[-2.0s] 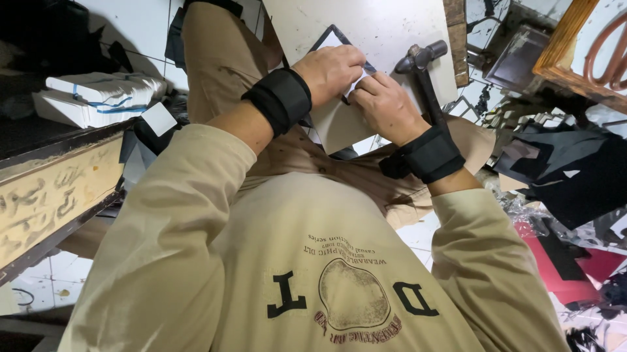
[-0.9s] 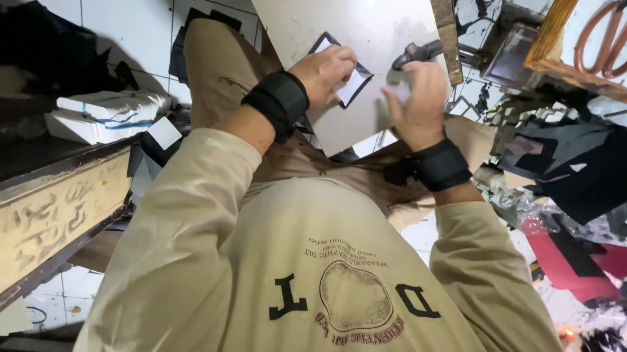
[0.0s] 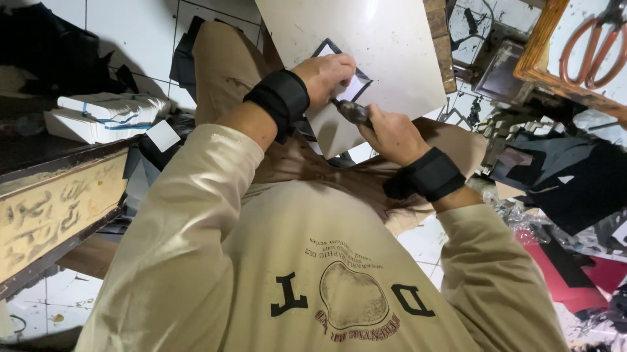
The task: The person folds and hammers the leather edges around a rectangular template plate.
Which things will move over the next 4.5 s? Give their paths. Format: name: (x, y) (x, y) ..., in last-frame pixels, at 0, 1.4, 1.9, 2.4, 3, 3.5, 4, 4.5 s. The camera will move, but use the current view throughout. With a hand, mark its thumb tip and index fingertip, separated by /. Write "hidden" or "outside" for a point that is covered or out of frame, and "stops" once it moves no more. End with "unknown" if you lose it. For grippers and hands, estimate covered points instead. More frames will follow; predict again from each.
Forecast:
black leather panel with white backing: (339, 73) (394, 67) (414, 80) (406, 90) (402, 93) (390, 79) (348, 68) (348, 69)
ball-peen hammer: (374, 123) (431, 90) stops
left hand: (329, 89)/(341, 84) (369, 63)/(380, 43) (391, 70)/(397, 27) (387, 79)/(391, 42) (383, 75)/(381, 47) (380, 84)/(380, 74) (346, 92)/(347, 91) (337, 103)/(345, 95)
right hand: (359, 125)/(370, 118) (418, 90)/(426, 76) (434, 79)/(419, 77) (424, 85)/(411, 82) (421, 85)/(406, 76) (392, 89)/(394, 71) (356, 115)/(356, 105) (361, 112)/(364, 106)

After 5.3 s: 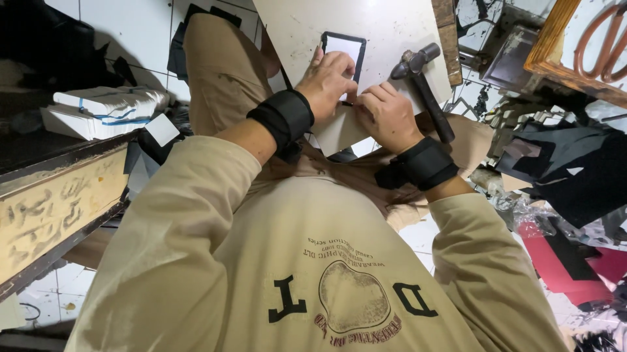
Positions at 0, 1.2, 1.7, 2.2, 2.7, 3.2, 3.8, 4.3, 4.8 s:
black leather panel with white backing: (341, 66) (348, 68) (352, 68) (357, 71) (357, 73) (359, 72) (357, 72) (360, 68) (355, 74)
left hand: (335, 99)/(346, 103) (339, 81)/(341, 78) (337, 85)/(344, 78) (333, 93)/(344, 65) (334, 95)/(346, 68) (333, 96)/(346, 67) (336, 98)/(346, 66) (341, 102)/(349, 65) (340, 101)/(343, 66)
right hand: (360, 112)/(360, 106) (359, 111)/(351, 106) (355, 110)/(352, 108) (358, 114)/(352, 107) (358, 113)/(351, 110) (353, 114)/(354, 107) (357, 109)/(351, 106) (357, 103)/(356, 90) (414, 92)/(429, 72)

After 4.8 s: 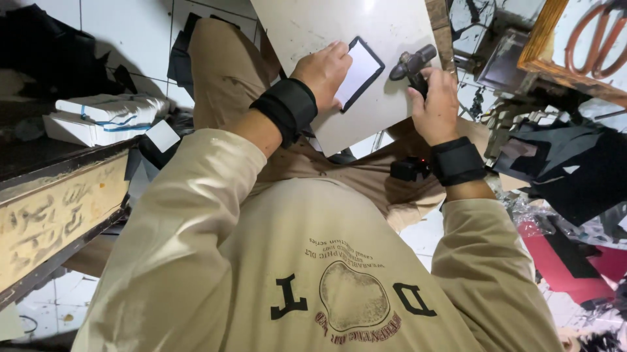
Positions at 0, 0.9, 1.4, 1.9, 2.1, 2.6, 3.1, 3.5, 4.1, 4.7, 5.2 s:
black leather panel with white backing: (354, 74) (352, 81) (351, 90) (378, 70) (364, 90) (359, 90) (357, 88) (358, 83) (362, 84) (350, 85) (353, 81)
ball-peen hammer: (424, 90) (372, 127) (400, 121) (429, 109) (431, 94) (418, 90) (407, 95) (399, 110) (394, 125) (404, 122) (408, 89)
left hand: (339, 102)/(342, 67) (331, 81)/(340, 74) (357, 68)/(365, 65) (365, 87)/(374, 82) (338, 124)/(350, 106) (346, 98)/(359, 88) (347, 98)/(360, 87) (341, 103)/(355, 86) (354, 87)/(357, 86) (346, 74)/(336, 61) (347, 89)/(353, 81)
right hand: (412, 91)/(426, 72) (360, 127)/(368, 119) (392, 123)/(399, 116) (416, 109)/(422, 103) (427, 94)/(429, 83) (408, 90)/(414, 69) (396, 96)/(409, 93) (392, 108)/(403, 104) (387, 127)/(397, 120) (391, 122)/(403, 117) (400, 91)/(412, 86)

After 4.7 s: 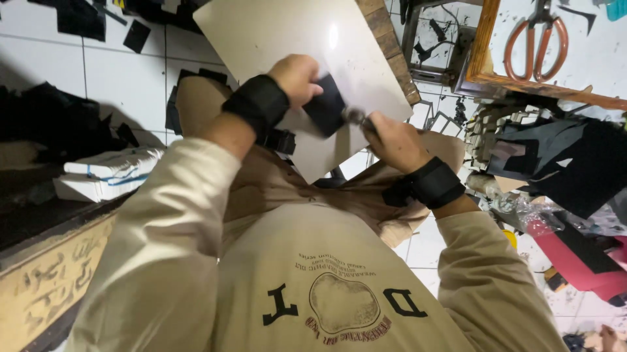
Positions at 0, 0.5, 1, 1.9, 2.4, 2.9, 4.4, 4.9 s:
ball-peen hammer: (372, 130) (372, 100) (374, 109) (366, 131) (381, 93) (367, 88) (358, 137) (351, 138)
left hand: (317, 95)/(306, 84) (320, 108)/(323, 100) (317, 107)/(322, 102) (315, 108)/(324, 77) (317, 96)/(309, 82) (313, 114)/(326, 88) (312, 112)/(324, 87) (316, 98)/(321, 91)
right hand: (361, 131)/(371, 125) (367, 103)/(376, 96) (363, 112)/(374, 107) (360, 136)/(368, 129) (370, 94)/(383, 92) (358, 91)/(369, 86) (351, 141)/(359, 133) (345, 144)/(354, 138)

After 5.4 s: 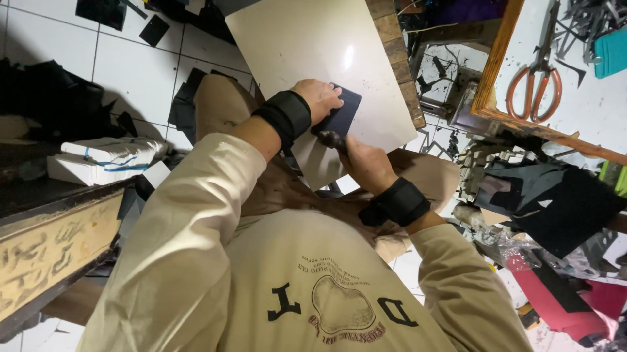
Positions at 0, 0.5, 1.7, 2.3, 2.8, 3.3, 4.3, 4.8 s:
black leather panel with white backing: (335, 112) (337, 116) (336, 124) (175, 74) hidden hidden hidden hidden
ball-peen hammer: (348, 152) (336, 146) (383, 128) (399, 123) stops
left hand: (327, 109)/(337, 103) (331, 105)/(340, 105) (335, 123)/(345, 89) (160, 99)/(154, 98) (166, 126)/(146, 126) (166, 115)/(168, 113) (229, 123)/(230, 120) (298, 101)/(292, 93)
right hand: (341, 153)/(350, 148) (330, 148)/(339, 141) (377, 137)/(386, 122) (355, 139)/(359, 116) (351, 141)/(356, 117) (352, 140)/(355, 122) (349, 152)/(359, 150) (345, 160)/(356, 161)

